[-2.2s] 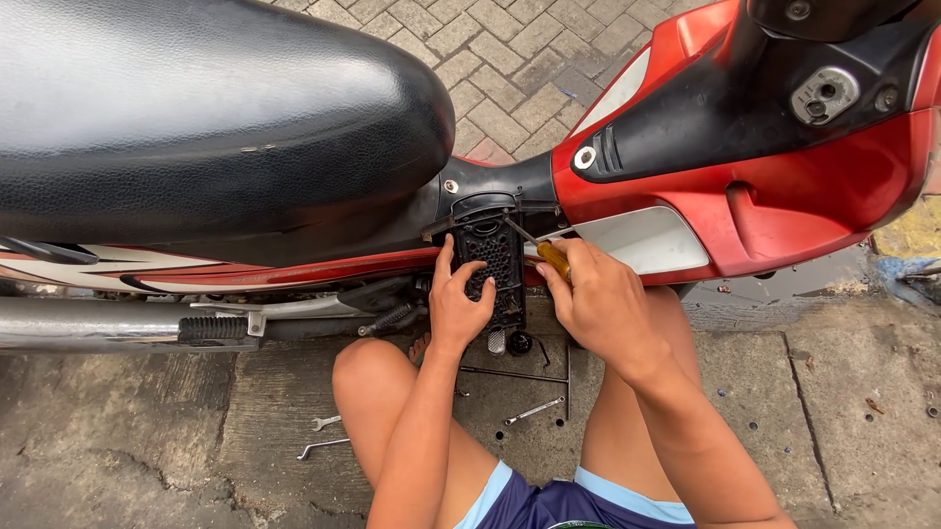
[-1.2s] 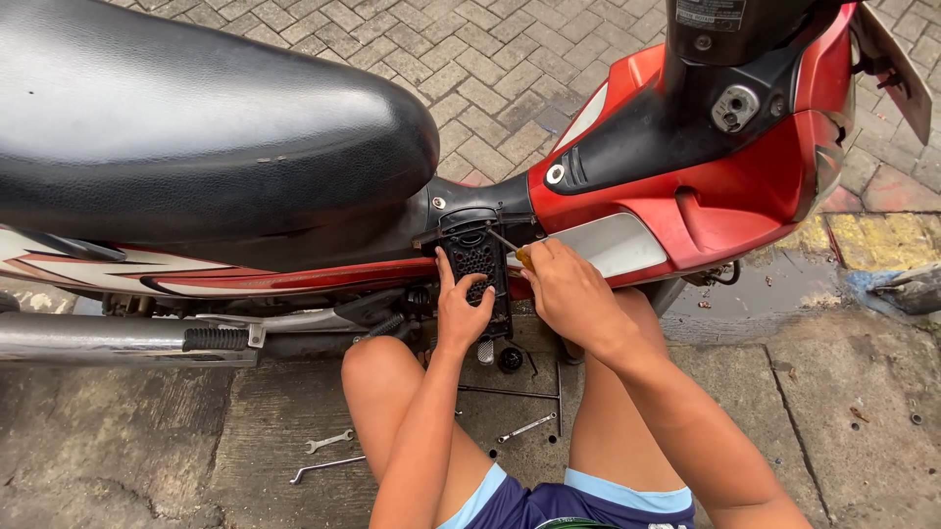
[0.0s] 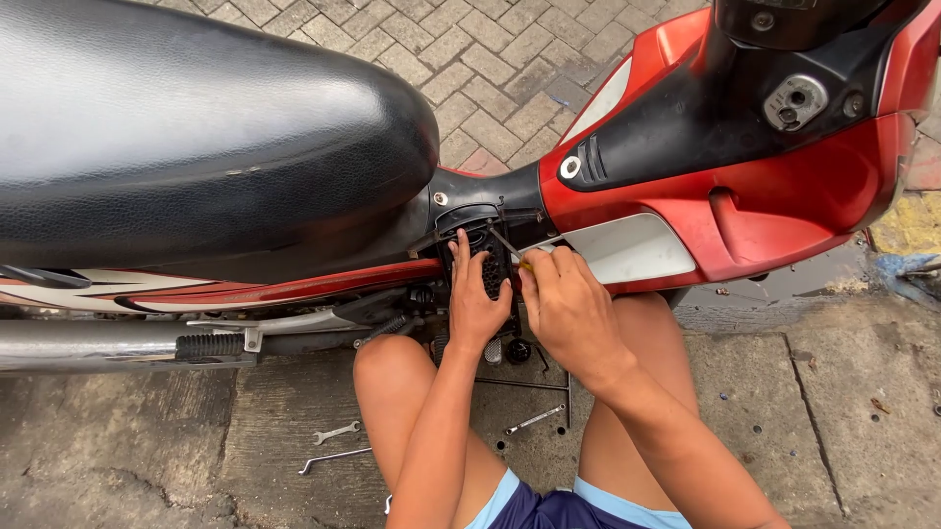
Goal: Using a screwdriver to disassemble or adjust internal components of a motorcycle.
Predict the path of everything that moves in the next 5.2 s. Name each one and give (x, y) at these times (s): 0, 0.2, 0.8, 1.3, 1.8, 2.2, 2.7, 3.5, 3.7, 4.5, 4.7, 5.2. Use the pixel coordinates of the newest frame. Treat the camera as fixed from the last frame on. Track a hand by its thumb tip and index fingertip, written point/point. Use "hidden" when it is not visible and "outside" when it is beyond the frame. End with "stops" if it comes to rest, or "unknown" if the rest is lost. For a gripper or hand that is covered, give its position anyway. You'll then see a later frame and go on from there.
yellow-handled screwdriver: (519, 259) (517, 254) (520, 256) (531, 251) (532, 262) (529, 263) (522, 260) (540, 267) (546, 265) (545, 258) stops
left hand: (506, 280)/(488, 253) (504, 282)/(489, 256) (503, 288)/(492, 263) (498, 286)/(491, 263) (499, 285)/(480, 239) (491, 281)/(463, 234) (486, 284)/(453, 238) (458, 266)/(446, 242) stops
right hand: (524, 270)/(528, 260) (528, 273)/(530, 262) (524, 274)/(529, 252) (536, 261)/(527, 234) (527, 269)/(534, 251) (536, 288)/(532, 283) (558, 295)/(561, 310) (568, 291)/(541, 237) (558, 287)/(550, 239) (544, 258)/(552, 245) (541, 258)/(547, 250) (544, 268)/(542, 251)

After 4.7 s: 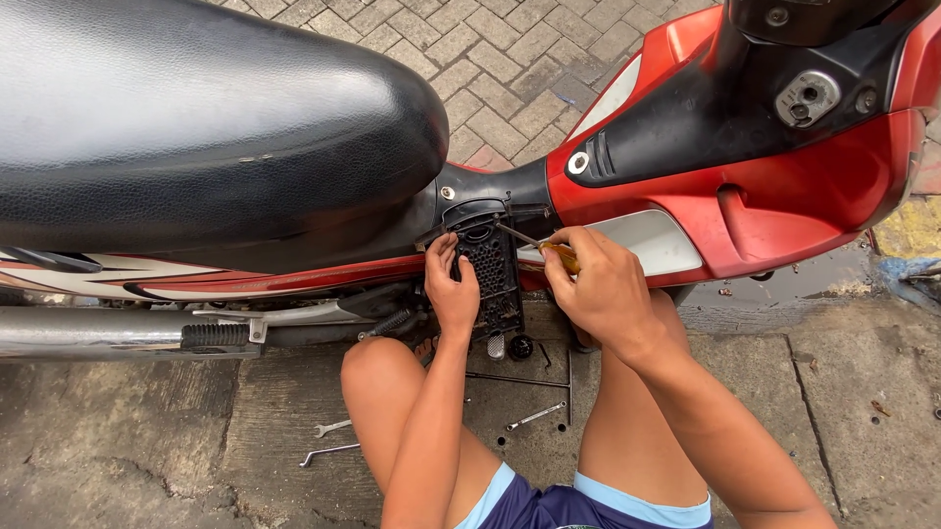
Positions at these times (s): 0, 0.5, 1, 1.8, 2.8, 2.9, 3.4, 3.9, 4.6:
yellow-handled screwdriver: (548, 248) (544, 249) (526, 242) (543, 247) (532, 253) (541, 257) (533, 251) (545, 254) (544, 258)
right hand: (546, 250)/(552, 242) (549, 260)/(548, 243) (558, 262)/(541, 253) (547, 254)/(550, 234) (560, 269)/(550, 262) (560, 268)/(546, 263) (566, 275)/(542, 262) (546, 257)/(552, 244) (582, 245)/(553, 279)

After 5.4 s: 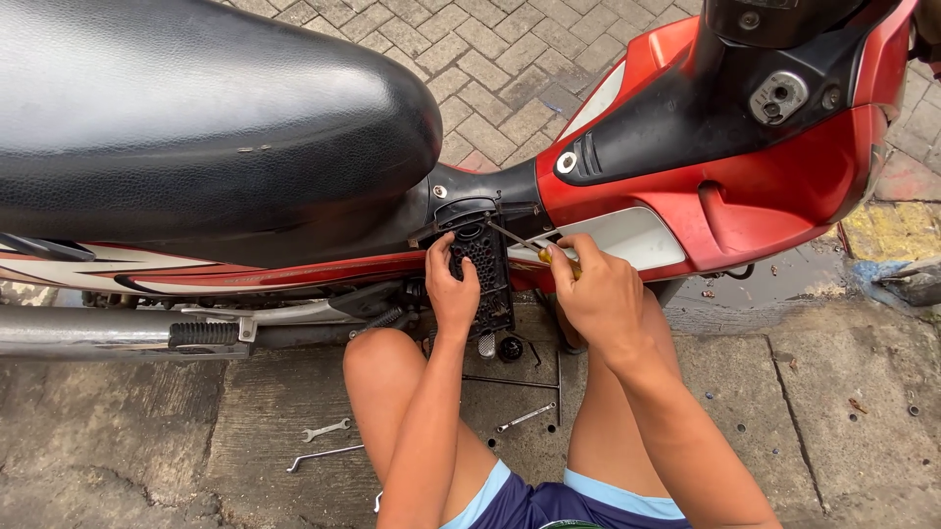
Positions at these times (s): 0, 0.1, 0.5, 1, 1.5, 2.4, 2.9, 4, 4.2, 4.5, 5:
right hand: (555, 251)/(564, 250) (550, 252)/(560, 248) (545, 263)/(548, 250) (542, 254)/(554, 236) (547, 261)/(552, 236) (543, 271)/(534, 248) (546, 268)/(551, 229) (562, 264)/(565, 243) (561, 267)/(559, 252) (559, 265)/(549, 252) (554, 263)/(553, 243)

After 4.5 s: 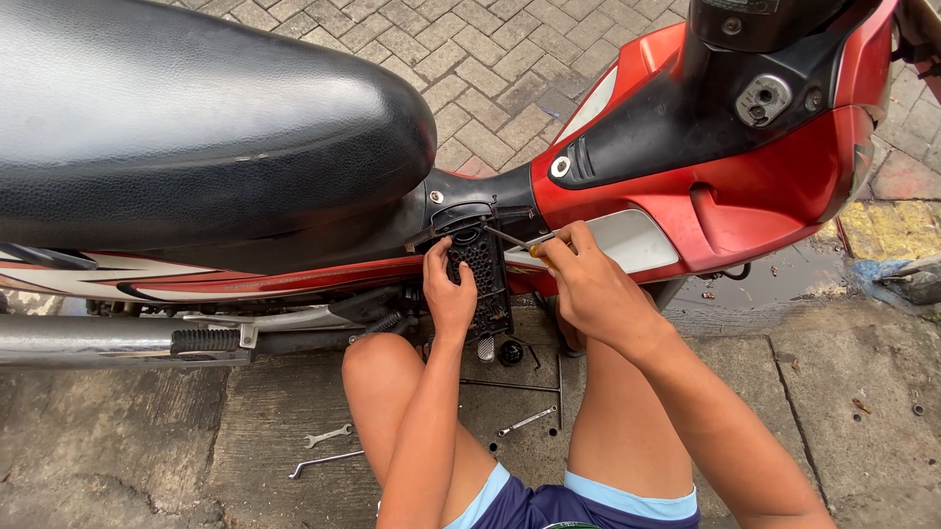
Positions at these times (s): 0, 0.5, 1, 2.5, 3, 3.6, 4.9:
right hand: (552, 267)/(541, 255) (547, 265)/(545, 246) (537, 266)/(543, 238) (549, 262)/(548, 243) (547, 257)/(550, 234) (540, 258)/(556, 232) (545, 271)/(542, 257)

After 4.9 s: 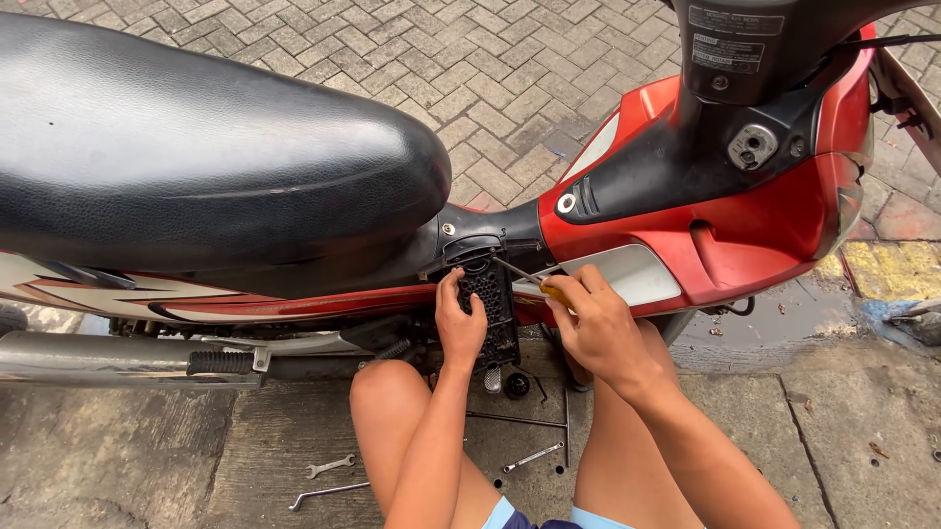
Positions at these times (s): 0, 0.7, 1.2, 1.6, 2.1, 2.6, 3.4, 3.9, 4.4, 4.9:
yellow-handled screwdriver: (547, 288) (541, 282) (529, 282) (547, 286) (546, 284) (542, 278) (540, 278) (538, 280) stops
left hand: (470, 297)/(460, 272) (470, 298)/(460, 274) (473, 298)/(462, 273) (475, 300)/(465, 274) (477, 300)/(465, 275) (476, 301)/(464, 274) (476, 300)/(463, 274) (484, 290)/(476, 270) (496, 278)/(489, 256) (495, 278)/(491, 257)
right hand: (550, 298)/(547, 285) (547, 288)/(547, 268) (528, 291)/(548, 284) (555, 302)/(574, 282) (554, 294)/(576, 273) (548, 292)/(566, 286) (555, 295)/(563, 287) (560, 301)/(566, 292) (552, 303)/(561, 297) (547, 306)/(560, 295)

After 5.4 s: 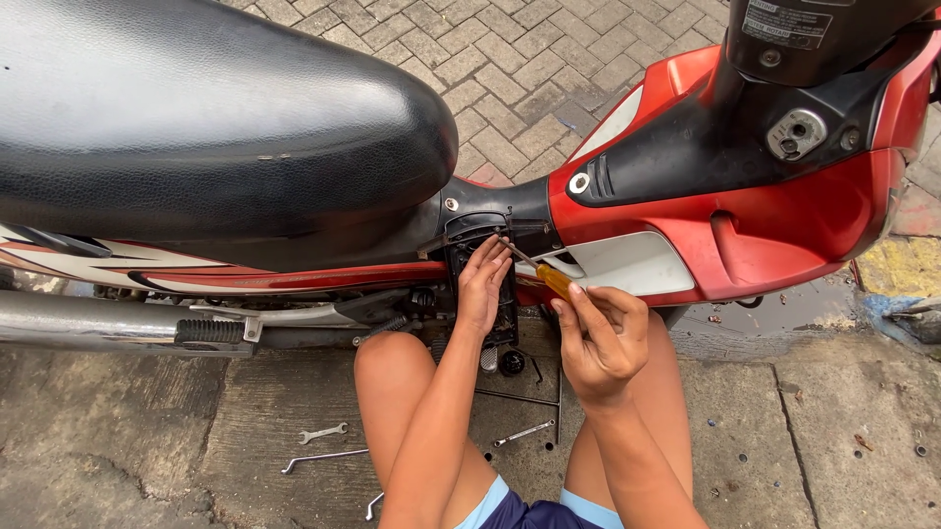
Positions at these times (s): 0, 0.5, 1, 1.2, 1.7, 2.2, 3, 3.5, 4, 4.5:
right hand: (563, 296)/(575, 285) (565, 294)/(574, 283) (571, 291)/(578, 281) (564, 297)/(575, 287) (566, 295)/(571, 284) (577, 293)/(581, 281) (592, 281)/(589, 271) (587, 286)/(590, 276) (590, 277)/(592, 263) (585, 279)/(595, 265)

